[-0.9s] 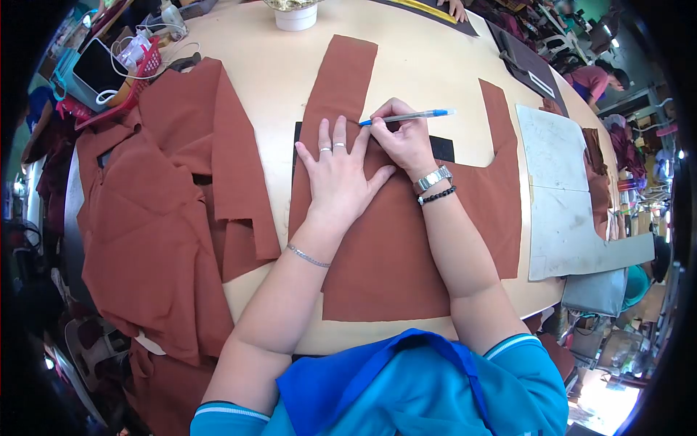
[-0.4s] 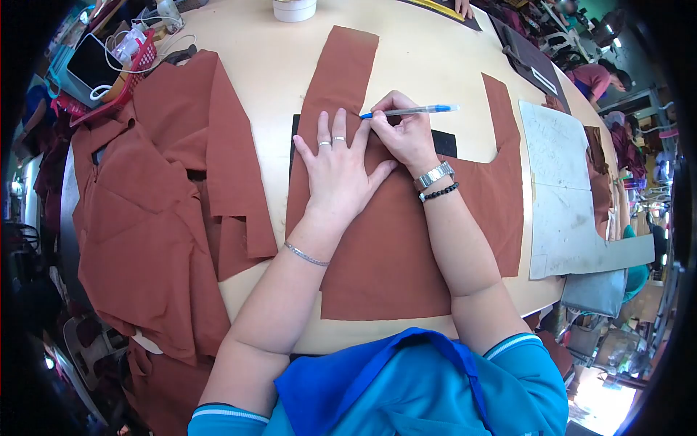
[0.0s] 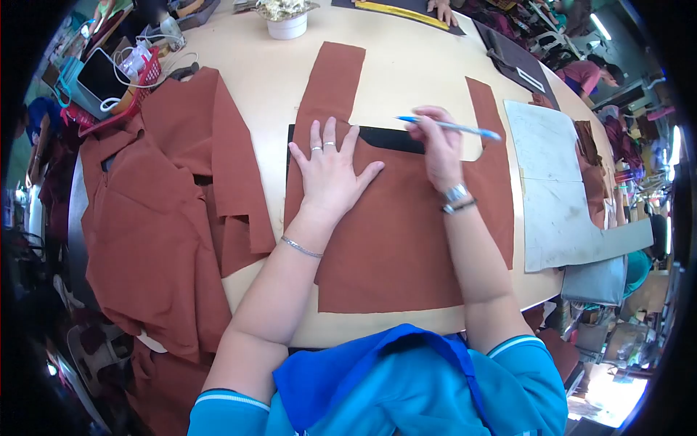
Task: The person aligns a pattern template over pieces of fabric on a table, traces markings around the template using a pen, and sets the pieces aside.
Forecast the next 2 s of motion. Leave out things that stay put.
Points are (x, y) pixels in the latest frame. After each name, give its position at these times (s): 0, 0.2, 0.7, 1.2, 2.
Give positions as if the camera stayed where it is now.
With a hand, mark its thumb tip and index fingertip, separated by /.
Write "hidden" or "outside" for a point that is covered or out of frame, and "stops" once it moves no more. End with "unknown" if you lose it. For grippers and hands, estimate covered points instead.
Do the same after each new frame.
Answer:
blue ballpoint pen: (449, 126) (509, 238) (507, 286) stops
left hand: (378, 165)/(349, 126) (379, 165)/(349, 126) (322, 189)/(276, 160) (309, 191)/(296, 187) (318, 192)/(292, 179)
right hand: (423, 120)/(415, 119) (499, 214)/(493, 205) (494, 277)/(507, 266) (503, 272)/(511, 261) (503, 274)/(512, 263)

